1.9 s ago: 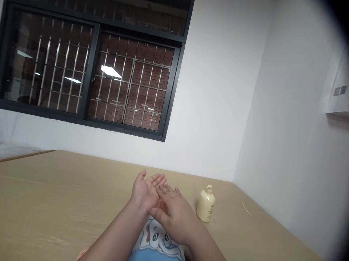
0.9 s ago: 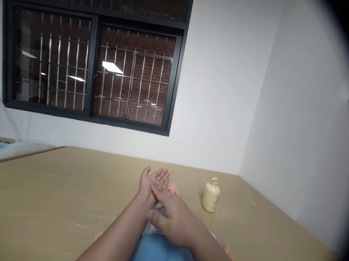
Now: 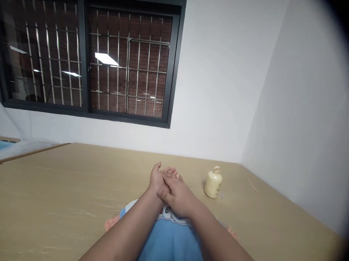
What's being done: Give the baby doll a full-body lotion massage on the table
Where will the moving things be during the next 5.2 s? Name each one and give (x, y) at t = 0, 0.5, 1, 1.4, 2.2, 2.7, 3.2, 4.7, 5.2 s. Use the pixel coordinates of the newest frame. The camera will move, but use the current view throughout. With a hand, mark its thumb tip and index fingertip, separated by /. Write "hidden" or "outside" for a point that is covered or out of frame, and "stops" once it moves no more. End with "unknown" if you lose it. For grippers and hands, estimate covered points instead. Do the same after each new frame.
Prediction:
baby doll in blue and white outfit: (171, 226) (171, 226) (171, 226) (171, 226) (175, 228) (178, 228) (179, 228) (173, 230) (170, 231)
left hand: (160, 162)/(170, 165) (159, 162)/(169, 163) (164, 179)/(166, 178) (165, 198)/(169, 194) (165, 200)/(168, 193) (172, 211)/(177, 199) (168, 201)/(171, 193) (166, 205)/(169, 195) (166, 207)/(169, 195)
right hand: (158, 192)/(160, 172) (156, 200)/(159, 174) (178, 208)/(173, 197) outside/(151, 252) (187, 205)/(180, 196) (186, 207)/(180, 196) (175, 243)/(164, 225) (185, 209)/(182, 196) (172, 260)/(170, 204)

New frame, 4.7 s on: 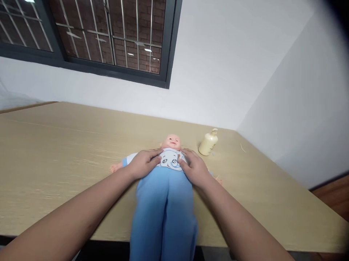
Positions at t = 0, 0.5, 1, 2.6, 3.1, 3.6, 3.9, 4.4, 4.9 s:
baby doll in blue and white outfit: (167, 174) (165, 174) (169, 174) (170, 175) (168, 172) (167, 160) stops
left hand: (162, 157)/(165, 150) (162, 159)/(165, 150) (168, 175)/(174, 156) (158, 157)/(161, 151) unknown
right hand: (179, 160)/(178, 151) (166, 192)/(165, 156) (181, 158)/(177, 151) (178, 166)/(183, 156) (202, 179)/(199, 173) (199, 165)/(203, 160) (202, 161)/(205, 161) (205, 161)/(207, 160) (203, 157)/(206, 159)

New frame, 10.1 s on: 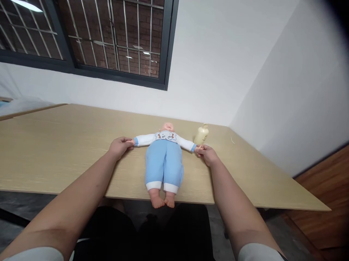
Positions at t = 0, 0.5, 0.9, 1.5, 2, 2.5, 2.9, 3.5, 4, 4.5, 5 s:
left hand: (136, 143)/(134, 141) (131, 141)/(131, 141) (134, 143)/(133, 141) (131, 143)/(133, 141) (132, 141)/(130, 144) (134, 144)/(133, 141) (136, 148)/(135, 144) (166, 149)/(165, 134) (165, 150)/(164, 135) (143, 138)/(141, 135) (160, 149)/(159, 133)
right hand: (196, 149)/(198, 149) (199, 145)/(198, 147) (197, 150)/(197, 148) (198, 148)/(198, 147) (198, 146)/(200, 149) (199, 149)/(200, 147) (194, 147)/(196, 145) (170, 144)/(173, 136) (170, 145)/(172, 135) (195, 141)/(196, 139) (172, 147)/(175, 135)

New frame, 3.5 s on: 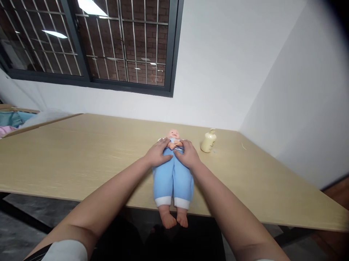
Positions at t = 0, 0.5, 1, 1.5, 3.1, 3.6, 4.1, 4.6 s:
left hand: (172, 155)/(171, 140) (171, 157)/(170, 142) (150, 145)/(147, 141) (166, 156)/(165, 139) (168, 155)/(163, 138) (169, 157)/(168, 141) (155, 145)/(148, 135) unknown
right hand: (176, 151)/(179, 142) (176, 152)/(179, 141) (202, 147)/(203, 145) (179, 153)/(181, 142) (178, 154)/(184, 138) (176, 155)/(180, 141) (194, 145)/(199, 140) (197, 143)/(199, 139)

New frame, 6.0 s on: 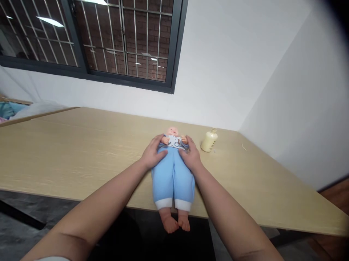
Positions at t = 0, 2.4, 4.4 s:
left hand: (166, 151)/(162, 134) (166, 151)/(161, 135) (161, 179)/(169, 162)

